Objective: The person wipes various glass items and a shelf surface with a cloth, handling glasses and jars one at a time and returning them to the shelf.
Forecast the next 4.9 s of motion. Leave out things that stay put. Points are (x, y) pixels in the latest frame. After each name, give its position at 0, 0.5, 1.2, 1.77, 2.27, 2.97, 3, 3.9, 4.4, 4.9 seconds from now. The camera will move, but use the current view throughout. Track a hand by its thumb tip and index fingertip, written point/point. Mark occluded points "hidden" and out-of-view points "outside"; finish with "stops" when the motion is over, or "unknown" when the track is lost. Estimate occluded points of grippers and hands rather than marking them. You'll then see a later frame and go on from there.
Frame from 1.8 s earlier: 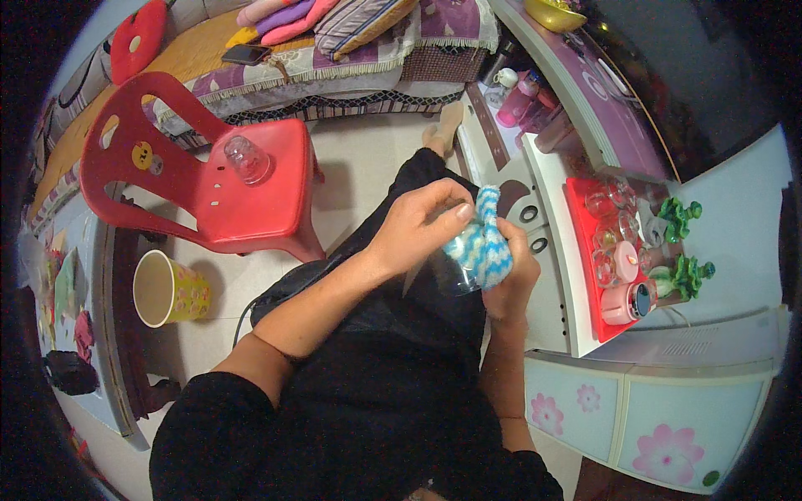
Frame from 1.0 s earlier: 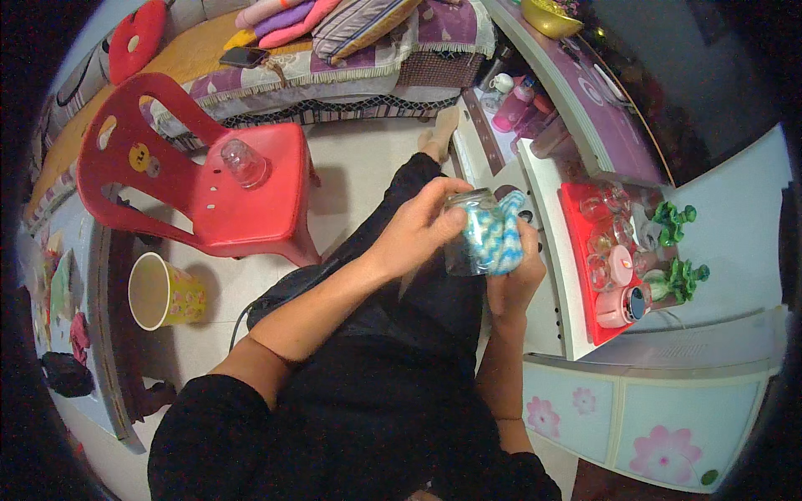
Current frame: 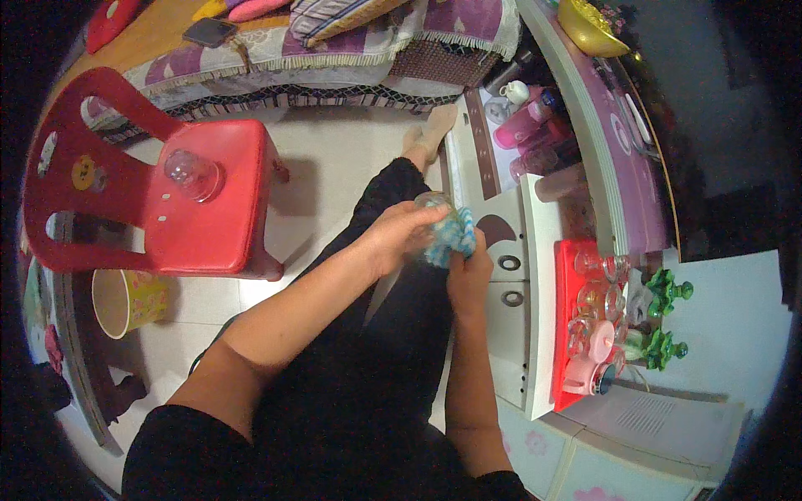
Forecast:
blue and white striped cloth: (452, 237) (444, 241) hidden hidden (425, 249) (475, 240) (482, 242) (470, 302) (482, 281) (406, 268)
small clear glass jar: (432, 225) (495, 139) hidden hidden hidden hidden hidden hidden hidden hidden
left hand: (441, 205)/(441, 212) (504, 132)/(491, 124) (596, 172)/(598, 162) (587, 177)/(590, 172) (549, 156)/(553, 154) (455, 265)/(457, 215) (457, 272)/(460, 217) (473, 288)/(474, 272) (457, 273)/(459, 255) (374, 182)/(372, 164)
right hand: (458, 247)/(465, 228) (450, 259)/(457, 240) (412, 282)/(429, 257) (414, 292)/(399, 278) (423, 265)/(440, 239) (472, 244)/(480, 233) (479, 247)/(488, 233) (492, 333)/(517, 306) (497, 288)/(500, 269) (446, 264)/(440, 250)

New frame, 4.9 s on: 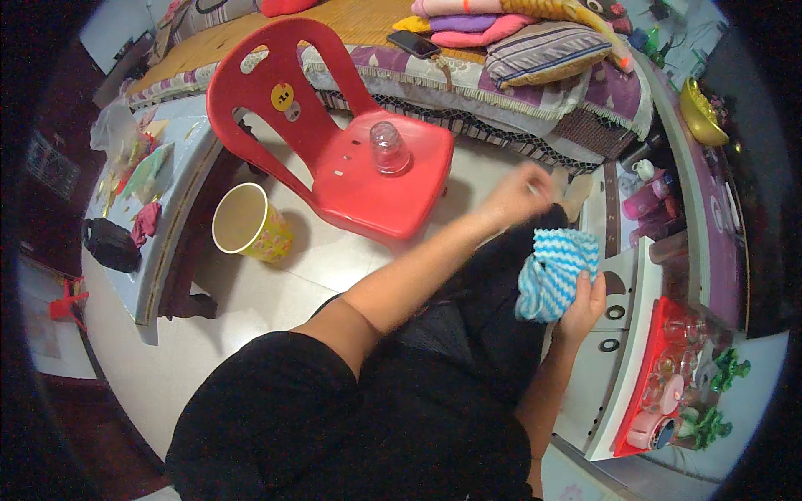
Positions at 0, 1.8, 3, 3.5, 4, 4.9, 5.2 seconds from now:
blue and white striped cloth: (555, 271) (642, 343) (605, 337) (589, 363) (577, 359) (541, 358) (545, 306)
clear drinking glass: (386, 139) (593, 333) (584, 334) (557, 383) (600, 321) (542, 338) (534, 323)
left hand: (550, 199)/(549, 187) (570, 363)/(596, 315) (570, 375)/(597, 319) (561, 335)/(581, 365) (564, 317)/(564, 350) (563, 325)/(546, 337) (544, 276)/(550, 302)
right hand: (585, 273)/(583, 263) (641, 336)/(647, 316) (615, 351)/(625, 313) (619, 367)/(587, 319) (619, 329)/(610, 303) (572, 301)/(559, 304) (553, 301)/(559, 292)

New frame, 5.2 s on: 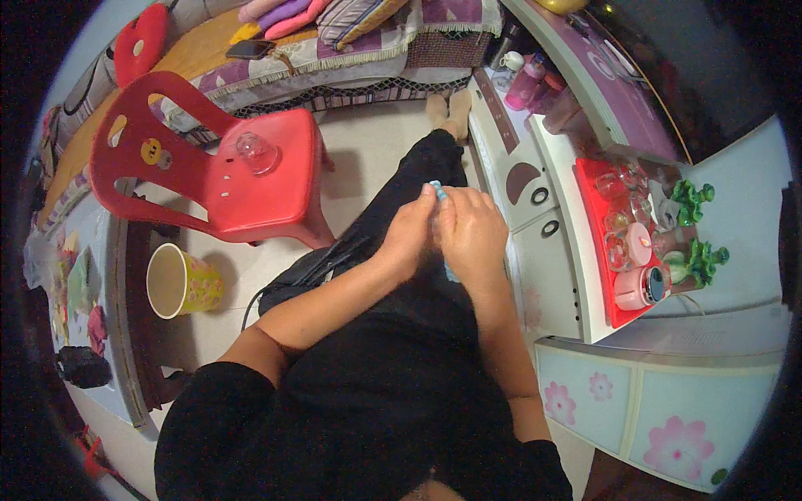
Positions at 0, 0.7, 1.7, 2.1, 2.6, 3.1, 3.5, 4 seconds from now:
blue and white striped cloth: (441, 213) (473, 254) (432, 250) (461, 245) (500, 243) (477, 240) (464, 244) (484, 219)
clear drinking glass: (439, 234) (448, 232) (446, 175) (463, 173) (497, 211) (475, 247) (449, 248) (457, 239)
left hand: (428, 187)/(449, 209) (437, 192)/(453, 221) (426, 170)/(457, 167) (467, 212)/(481, 190) (478, 225)/(505, 237) (447, 196)/(464, 230) (430, 170)/(439, 213) (457, 208)/(475, 226)
right hand: (446, 204)/(450, 194) (454, 193)/(434, 192) (451, 198)/(461, 174) (510, 201)/(475, 185) (564, 200)/(517, 180) (500, 188)/(465, 196) (490, 197)/(467, 198) (506, 195)/(507, 187)

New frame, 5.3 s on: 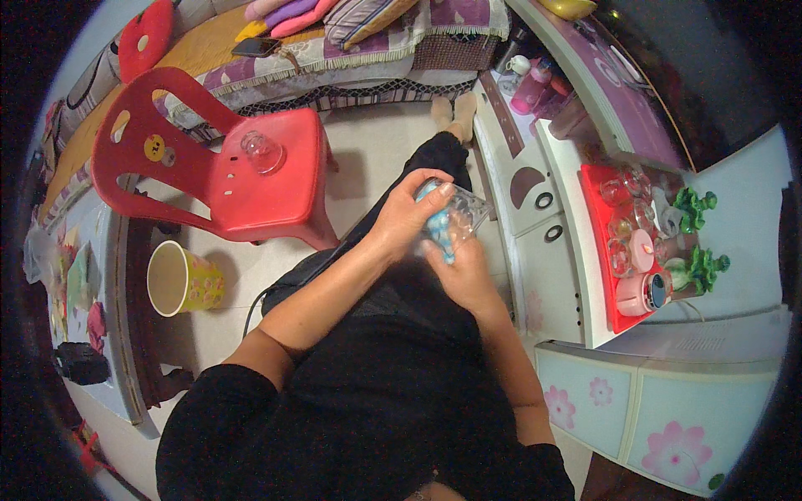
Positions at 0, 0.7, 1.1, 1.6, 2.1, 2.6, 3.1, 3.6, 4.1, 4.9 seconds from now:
blue and white striped cloth: (437, 223) (450, 237) (441, 234) (446, 226) (459, 226) (455, 239) (466, 238) (462, 247) (486, 257) (462, 244)
clear drinking glass: (454, 213) (462, 210) (459, 222) (449, 205) (453, 211) (458, 222) (470, 224) (468, 236) (481, 231) (461, 215)
left hand: (449, 191)/(450, 181) (454, 189)/(458, 174) (443, 181)/(458, 178) (419, 164)/(448, 177) (423, 173)/(446, 185) (439, 179)/(460, 193) (453, 193)/(467, 186) (447, 198)/(479, 196) (465, 229)/(487, 194) (442, 187)/(463, 190)
right hand: (427, 243)/(435, 214) (452, 230)/(447, 214) (416, 251)/(443, 208) (435, 238)/(452, 209) (460, 236)/(469, 214) (457, 259)/(455, 218) (447, 254)/(453, 231) (437, 273)/(454, 232) (491, 260)/(490, 220) (436, 268)/(450, 239)

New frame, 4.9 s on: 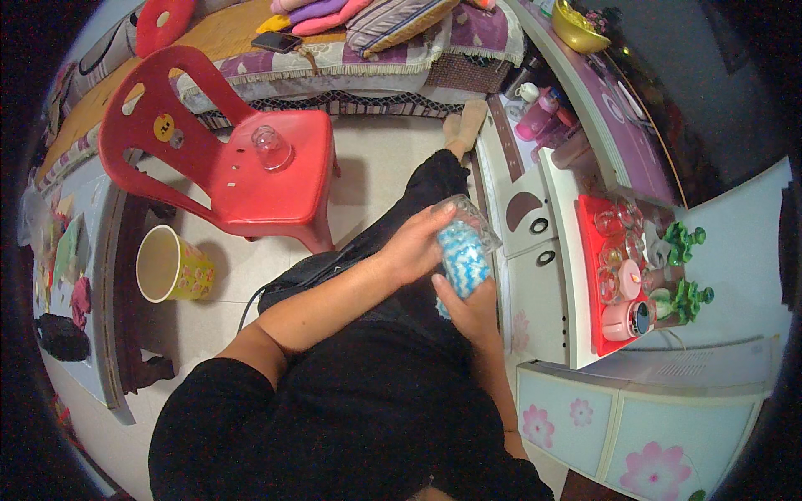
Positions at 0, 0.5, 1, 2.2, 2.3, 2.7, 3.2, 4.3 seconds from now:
blue and white striped cloth: (464, 261) (475, 256) (501, 249) (507, 209) (504, 210) (465, 226) (469, 230) (459, 228)
clear drinking glass: (466, 233) (477, 240) (453, 210) (508, 190) (502, 188) (492, 146) (538, 145) (532, 146)
left hand: (451, 204)/(470, 209) (456, 209)/(477, 206) (429, 180)/(450, 186) (516, 184)/(512, 184) (508, 183)/(504, 184) (498, 141)/(488, 145) (541, 160)/(533, 139) (489, 175)/(490, 153)
right hand: (437, 281)/(453, 254) (467, 272)/(471, 242) (493, 259)/(501, 248) (516, 199)/(508, 186) (511, 199)/(504, 188) (467, 229)/(474, 226) (467, 236)/(473, 229) (452, 234)/(471, 228)

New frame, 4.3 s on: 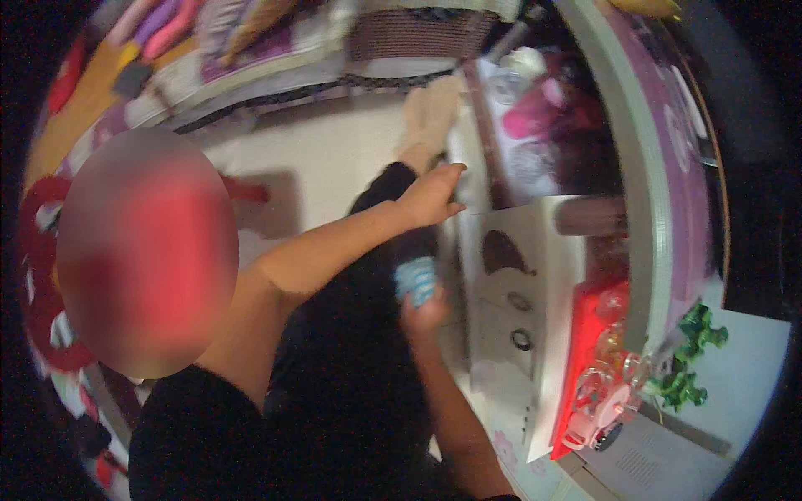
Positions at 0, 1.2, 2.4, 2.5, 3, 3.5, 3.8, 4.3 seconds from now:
blue and white striped cloth: (416, 279) (404, 323) (397, 445) (407, 457) (436, 490) outside outside (391, 462)
wide clear glass cup: hidden (138, 236) (372, 491) (372, 491) (343, 487) (320, 488) (317, 488) outside
left hand: (460, 208)/(463, 171) (151, 219)/(132, 210) (369, 471)/(410, 452) (366, 482)/(411, 462) (314, 462)/(379, 450) (315, 475)/(353, 454) (314, 477)/(351, 451) (297, 497)/(344, 481)
right hand: (405, 292)/(432, 277) (422, 305)/(407, 297) (423, 462)/(405, 443) (426, 473)/(408, 453) outside/(442, 476) outside (341, 499)/outside (358, 465)/(374, 444)

